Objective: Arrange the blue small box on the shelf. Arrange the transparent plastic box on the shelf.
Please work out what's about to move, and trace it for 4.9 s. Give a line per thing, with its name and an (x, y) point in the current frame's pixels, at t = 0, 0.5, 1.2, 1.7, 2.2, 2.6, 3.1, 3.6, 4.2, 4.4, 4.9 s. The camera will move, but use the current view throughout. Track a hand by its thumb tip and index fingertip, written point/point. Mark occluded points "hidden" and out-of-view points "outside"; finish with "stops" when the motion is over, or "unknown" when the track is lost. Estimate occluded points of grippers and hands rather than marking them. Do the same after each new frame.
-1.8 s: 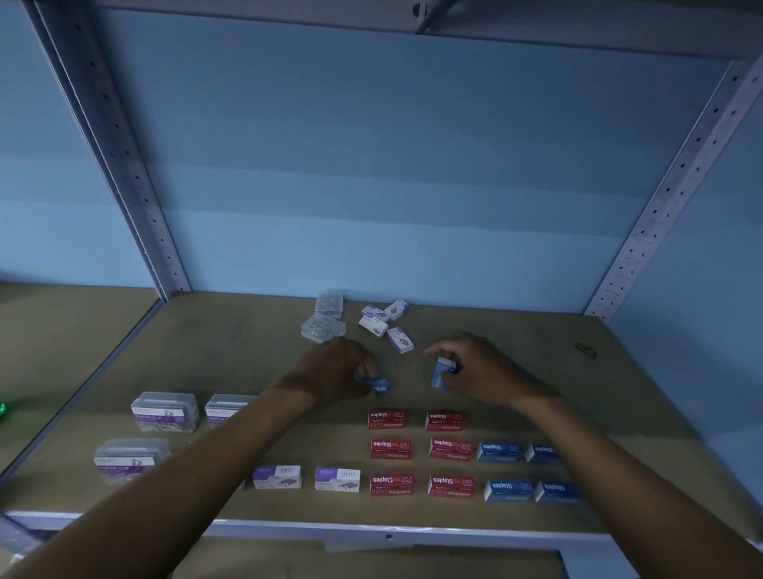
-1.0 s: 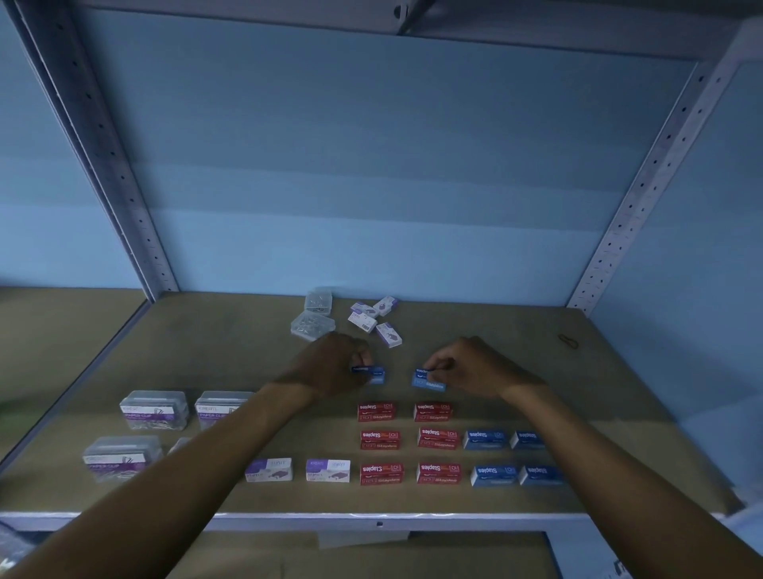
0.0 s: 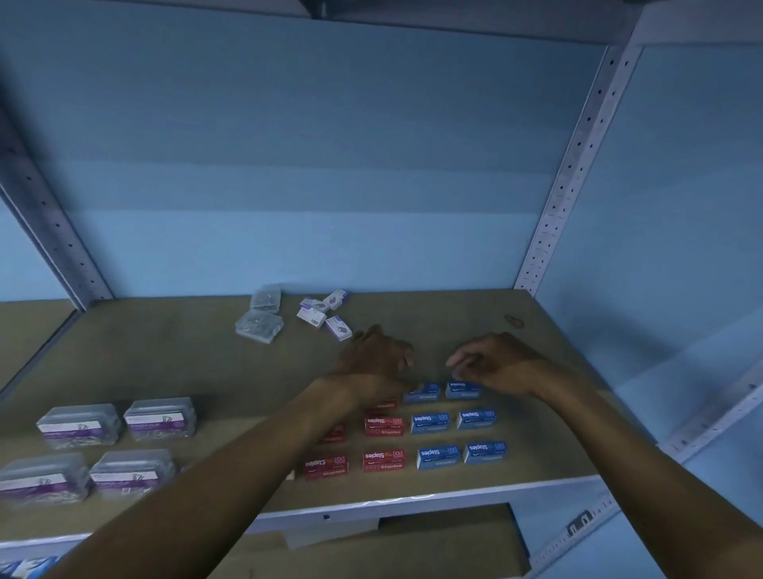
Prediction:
transparent plastic box with purple label: (259, 326) (267, 329) (239, 335) (226, 348) (203, 353) (209, 353) (233, 379) (142, 365) (118, 376) stops
transparent plastic box with purple label: (266, 300) (266, 300) (262, 297) (259, 323) (261, 341) (258, 334) (281, 369) (174, 369) (144, 377) (142, 367) (142, 367)
left hand: (419, 379)/(411, 366) (265, 348)/(267, 319) (224, 350)/(228, 321) (219, 358)/(217, 332) (197, 356)/(194, 349) (207, 356)/(209, 340) (227, 384)/(237, 360) (133, 368)/(147, 345) (114, 379)/(131, 355) (159, 347)/(175, 323) (281, 330)/(305, 304)
right hand: (455, 376)/(449, 370) (339, 354)/(335, 340) (286, 329)/(264, 297) (259, 338)/(272, 320) (277, 333)/(274, 332) (273, 343)/(258, 324) (286, 373)/(281, 352) (203, 367)/(197, 353) (177, 369)/(179, 345) (246, 333)/(242, 327) (335, 340)/(328, 321)

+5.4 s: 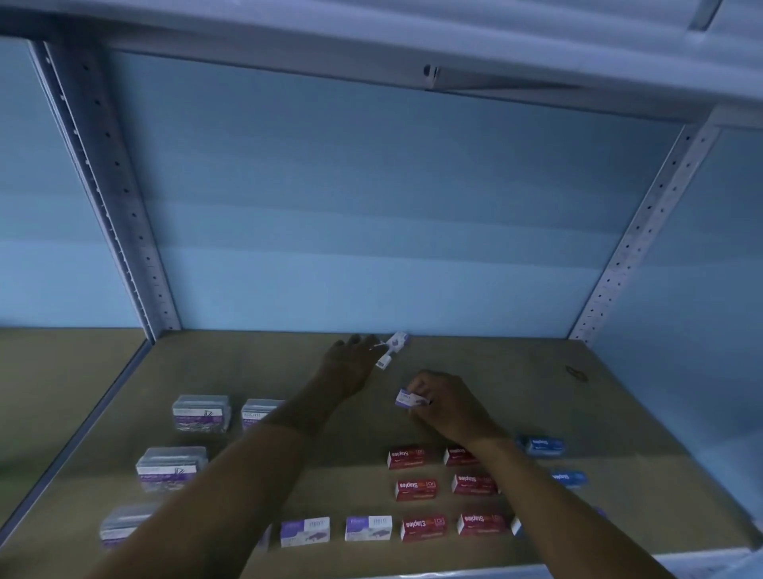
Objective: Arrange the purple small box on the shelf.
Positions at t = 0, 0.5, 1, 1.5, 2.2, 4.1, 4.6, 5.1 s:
small purple and white box: (411, 399) (417, 407) (416, 407) (414, 405) (367, 463) (365, 484) stops
small purple and white box: (383, 361) (370, 373) (369, 376) (366, 380) (321, 477) (309, 486) stops
small purple and white box: (377, 345) (377, 345) (377, 345) (377, 345) (377, 345) (373, 378) (365, 396) (363, 402)
small purple and white box: (397, 341) (397, 341) (397, 341) (397, 341) (397, 341) (402, 383) (412, 406) (416, 413)
left hand: (365, 363)/(385, 342) (371, 371)/(371, 361) (367, 375)/(371, 360) (358, 388)/(361, 374) (315, 470)/(345, 418) (354, 389)/(362, 376) (354, 387)/(358, 374) (359, 400)/(364, 383)
right hand: (413, 408)/(413, 404) (419, 414)/(414, 399) (417, 403)/(410, 403) (414, 402)/(410, 404) (371, 460)/(364, 456) (408, 399)/(397, 388) (415, 409)/(408, 401) (421, 415)/(412, 395)

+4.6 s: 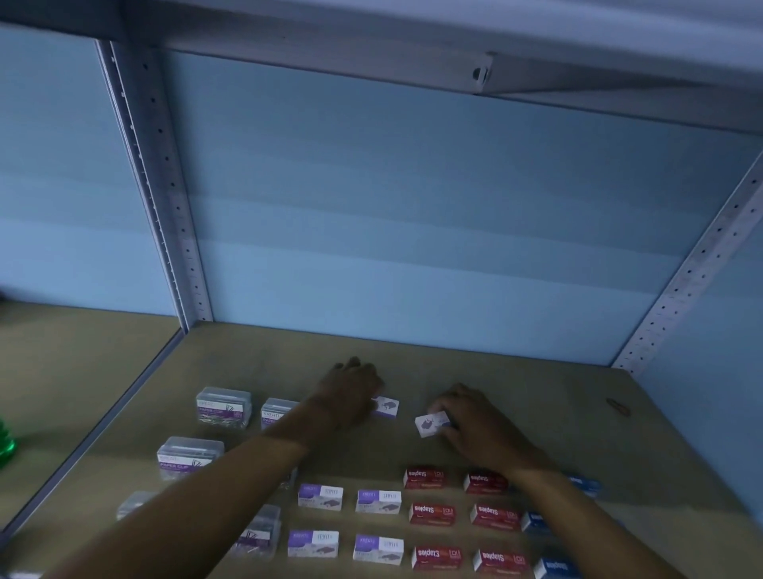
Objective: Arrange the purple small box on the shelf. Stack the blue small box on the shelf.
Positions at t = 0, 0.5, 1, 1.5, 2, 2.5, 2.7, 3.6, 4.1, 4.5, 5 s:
small purple and white box: (385, 407) (382, 413) (382, 413) (382, 413) (382, 413) (348, 431) (335, 456) (324, 466) stops
small purple and white box: (433, 423) (437, 430) (436, 431) (442, 438) (439, 439) (385, 449) (377, 466) (364, 461) stops
left hand: (374, 396)/(379, 383) (378, 411)/(385, 393) (379, 410)/(385, 398) (379, 409)/(385, 396) (378, 411)/(384, 397) (352, 422)/(354, 406) (340, 448)/(346, 432) (504, 533)/(498, 510) (585, 578)/(561, 540) (590, 571)/(575, 542) (584, 535)/(567, 510)
right hand: (436, 427)/(429, 417) (441, 434)/(434, 411) (443, 436)/(442, 434) (454, 433)/(453, 435) (438, 423)/(429, 431) (379, 452)/(376, 418) (372, 469)/(367, 441) (598, 509)/(581, 503) outside/(611, 555) (623, 578)/(608, 559) (608, 535)/(586, 511)

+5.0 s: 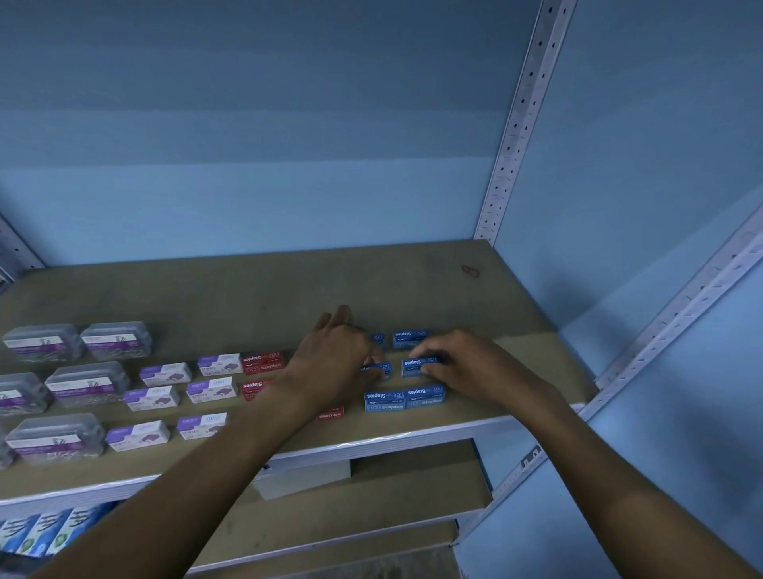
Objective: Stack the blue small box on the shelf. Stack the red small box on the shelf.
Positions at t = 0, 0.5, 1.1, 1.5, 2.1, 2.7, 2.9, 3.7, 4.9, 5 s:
blue staples box: (377, 340) (377, 340) (377, 340) (374, 343) (385, 378) stops
blue staples box: (410, 339) (410, 339) (410, 339) (410, 339) (422, 376) hidden hidden hidden hidden hidden
blue staples box: (377, 370) (387, 388) stops
blue staples box: (420, 367) (426, 384) stops
red staples box: (253, 389) (253, 389) (253, 389) (253, 389) (253, 389) (253, 389) (253, 389) (268, 387) (273, 405) (273, 405)
red staples box: (330, 379) (330, 379) (330, 379) (330, 379) (330, 379) (330, 379) (330, 379) (322, 377) (318, 399) (318, 399)
red staples box: (330, 412) (330, 412) (330, 412) (330, 412) (330, 412) (330, 412) (262, 418) (275, 416) stops
left hand: (391, 371)/(386, 357) (407, 396)/(396, 379) (404, 392)/(392, 370) (368, 335)/(373, 333) (399, 376)/(390, 366) (329, 374)/(325, 355) (273, 409)/(275, 386) (268, 382)/(272, 360) (275, 375)/(274, 363) (266, 355)/(269, 339)
right hand: (420, 368)/(406, 355) (418, 398)/(411, 387) (415, 389)/(408, 366) (412, 338)/(396, 331) (410, 388)/(401, 373) (394, 377)/(385, 341) (343, 393)/(333, 372) (322, 379)/(316, 356) (314, 360)/(303, 336) (322, 350)/(306, 326)

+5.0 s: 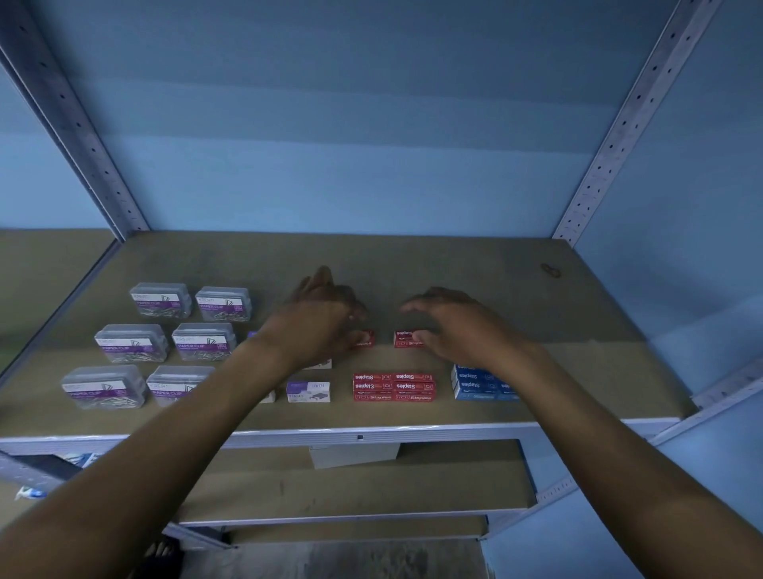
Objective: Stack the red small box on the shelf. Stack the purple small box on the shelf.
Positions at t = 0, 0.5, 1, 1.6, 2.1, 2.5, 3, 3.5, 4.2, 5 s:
red staples box: (362, 339) (374, 365) (375, 371) hidden hidden hidden hidden hidden hidden hidden
red staples box: (409, 339) (411, 364) (415, 371) hidden hidden hidden hidden hidden hidden hidden
small purple and white box: (309, 358) (309, 358) (309, 358) (309, 358) (309, 358) (310, 358) (307, 381) stops
small purple and white box: (255, 359) (255, 359) (255, 359) (255, 359) (259, 360) (262, 361) (270, 380) (265, 381) stops
small purple and white box: (267, 339) (267, 339) (267, 339) (267, 339) (267, 339) (267, 339) (267, 339) (267, 339) (266, 358) (264, 371)
small purple and white box: (316, 336) (316, 336) (316, 336) (316, 336) (316, 336) (316, 336) (316, 336) (316, 336) (307, 359) (290, 372)
small purple and white box: hidden hidden hidden (246, 393) (262, 394) stops
left hand: (368, 332)/(368, 318) (383, 360)/(386, 352) (386, 394)/(384, 361) (249, 390)/(254, 369) (264, 384)/(271, 373) (257, 353)/(261, 337) (268, 365)/(271, 371) (274, 389)/(277, 371) (271, 349)/(281, 340) (228, 363)/(239, 331)
right hand: (417, 333)/(401, 309) (411, 361)/(398, 359) (404, 403)/(395, 369) (308, 387)/(298, 359) (310, 391)/(294, 383) (309, 356)/(299, 339) (297, 378)/(295, 379) (297, 392)/(297, 381) (308, 356)/(293, 355) (273, 379)/(272, 338)

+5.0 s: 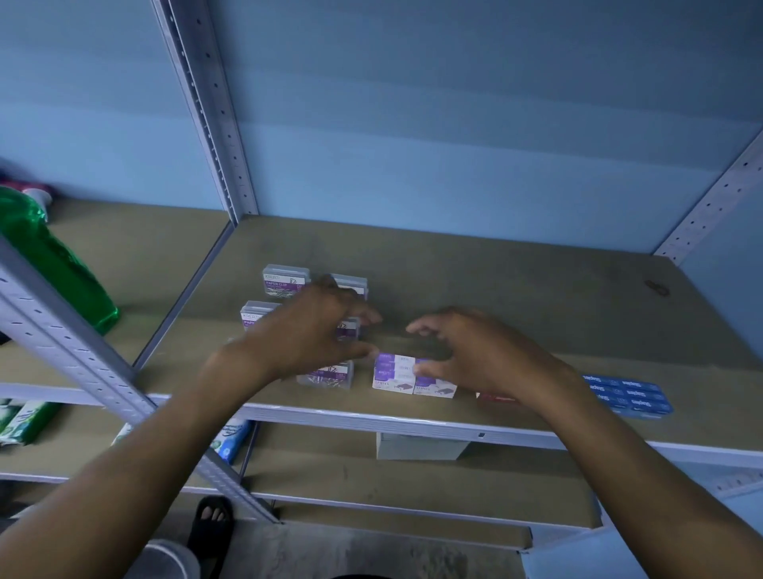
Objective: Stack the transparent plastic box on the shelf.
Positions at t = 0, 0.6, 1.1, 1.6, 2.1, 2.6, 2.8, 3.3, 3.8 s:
transparent plastic box with purple label: (286, 281) (286, 281) (286, 281) (286, 281) (286, 281) (291, 283) (290, 287) (277, 319) (280, 323)
transparent plastic box with purple label: (349, 286) (349, 286) (349, 286) (349, 286) (349, 286) (341, 289) (340, 292) (327, 324) (326, 327)
transparent plastic box with purple label: (258, 314) (258, 314) (270, 319) (283, 331) (288, 338) stops
transparent plastic box with purple label: (348, 327) (348, 327) (331, 324) (334, 336) (334, 343) stops
transparent plastic box with purple label: (250, 356) (255, 358) (266, 360) (266, 360) (278, 361) stops
left hand: (375, 349)/(380, 320) (249, 365)/(273, 337) (265, 316)/(281, 291) (283, 327)/(305, 316) (282, 370)/(306, 320) (294, 281)/(307, 262) (290, 283)/(307, 268) (291, 335)/(311, 309) (280, 370)/(308, 309)
right hand: (414, 369)/(406, 330) (328, 371)/(312, 339) (331, 321)/(324, 289) (322, 330)/(303, 317) (313, 378)/(298, 321) (342, 291)/(340, 265) (346, 289)/(337, 272) (300, 358)/(321, 307) (310, 381)/(317, 303)

